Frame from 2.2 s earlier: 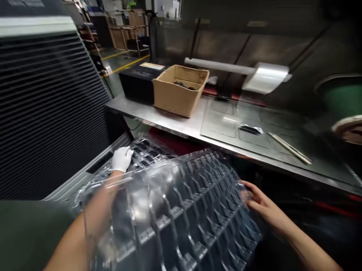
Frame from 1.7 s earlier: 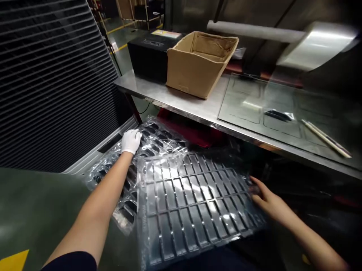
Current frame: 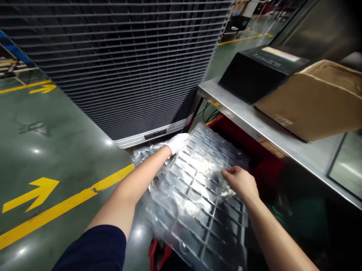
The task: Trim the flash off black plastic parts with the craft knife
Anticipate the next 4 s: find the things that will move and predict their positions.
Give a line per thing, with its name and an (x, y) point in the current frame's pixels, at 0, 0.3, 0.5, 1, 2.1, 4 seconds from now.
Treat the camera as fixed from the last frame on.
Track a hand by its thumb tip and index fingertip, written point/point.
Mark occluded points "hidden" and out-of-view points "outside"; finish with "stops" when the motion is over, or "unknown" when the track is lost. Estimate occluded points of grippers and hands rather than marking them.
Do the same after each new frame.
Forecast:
clear plastic compartment tray: (198, 196) (186, 184) (175, 185) (170, 174) (184, 176) (186, 174)
right hand: (223, 172)/(226, 173) (214, 165)/(217, 168) (205, 166)/(208, 170) unknown

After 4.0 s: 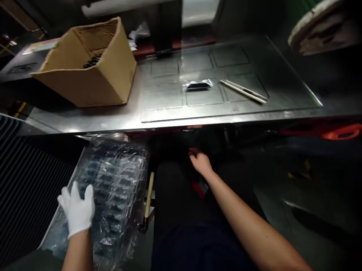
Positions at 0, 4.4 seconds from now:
left hand: (88, 187)/(74, 183) (243, 77)/(246, 85)
right hand: (188, 152)/(189, 150) (361, 20)/(349, 15)

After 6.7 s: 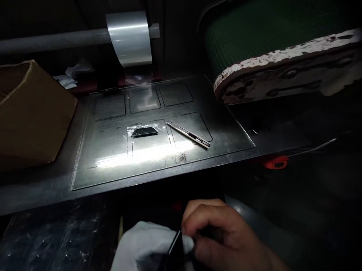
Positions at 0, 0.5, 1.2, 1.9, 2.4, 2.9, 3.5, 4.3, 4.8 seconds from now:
black plastic part: (175, 250) (178, 247) (171, 207) (164, 242) (162, 227) (170, 218) (161, 228) (110, 220) (110, 220)
small black plastic sprue: hidden hidden hidden (173, 248) (173, 228) (183, 214) (171, 214) (121, 219) hidden
left hand: (180, 266)/(185, 240) (181, 269)/(188, 265) (163, 198)/(172, 187) (154, 231)/(171, 192) (143, 220)/(175, 198) (155, 206)/(183, 194) (152, 225)/(166, 202) (100, 212)/(112, 194) unknown
right hand: (193, 261)/(183, 249) (187, 236)/(177, 229) (182, 197)/(175, 196) (170, 263)/(168, 241) (176, 236)/(172, 224) (183, 214)/(180, 209) (182, 223)/(174, 227) (126, 217)/(124, 221) outside

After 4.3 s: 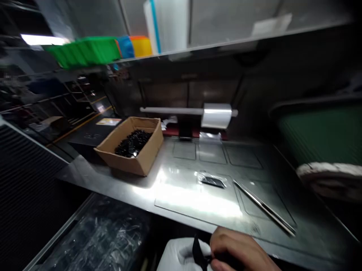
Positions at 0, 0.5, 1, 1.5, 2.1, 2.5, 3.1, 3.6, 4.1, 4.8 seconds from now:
black plastic part: (199, 254) (198, 254) (198, 255) outside outside outside outside outside outside outside
craft knife: (265, 209) (265, 209) (257, 199) outside outside outside outside outside outside outside
right hand: (214, 261)/(212, 263) (140, 152)/(135, 136) (262, 206)/(251, 197) outside/(236, 268) outside/(227, 270) outside/(218, 269) outside outside outside/(239, 263) outside/(230, 263)

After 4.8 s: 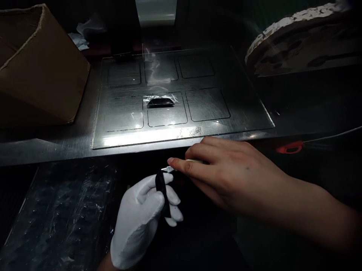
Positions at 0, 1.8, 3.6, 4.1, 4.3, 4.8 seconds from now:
black plastic part: (162, 193) (142, 180) (135, 190) (162, 174) (169, 170) (166, 174)
craft knife: (171, 169) (183, 172) (209, 111) (230, 103) stops
red air blow gun: (290, 148) (290, 148) (290, 148) (290, 148) (269, 160) (223, 188)
left hand: (165, 184)/(173, 176) (135, 178)/(141, 164) (141, 186)/(135, 174) unknown
right hand: (186, 175)/(171, 162) (192, 175)/(180, 168) (218, 108)/(209, 102) (297, 146)/(278, 144) unknown

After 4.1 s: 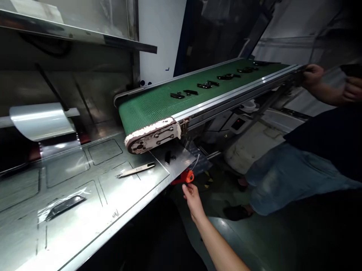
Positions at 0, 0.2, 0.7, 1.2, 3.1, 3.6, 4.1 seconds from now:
black plastic part: outside outside outside outside (62, 219) stops
film-wrapped black plastic part: (66, 206) (66, 206) (66, 206) (66, 206) (66, 206) (77, 210) (63, 244)
craft knife: (136, 170) (136, 170) (136, 170) (136, 170) (120, 167) (138, 172) (99, 204)
red air blow gun: (184, 178) (181, 194) (167, 250) (179, 221) hidden (178, 181) (178, 181)

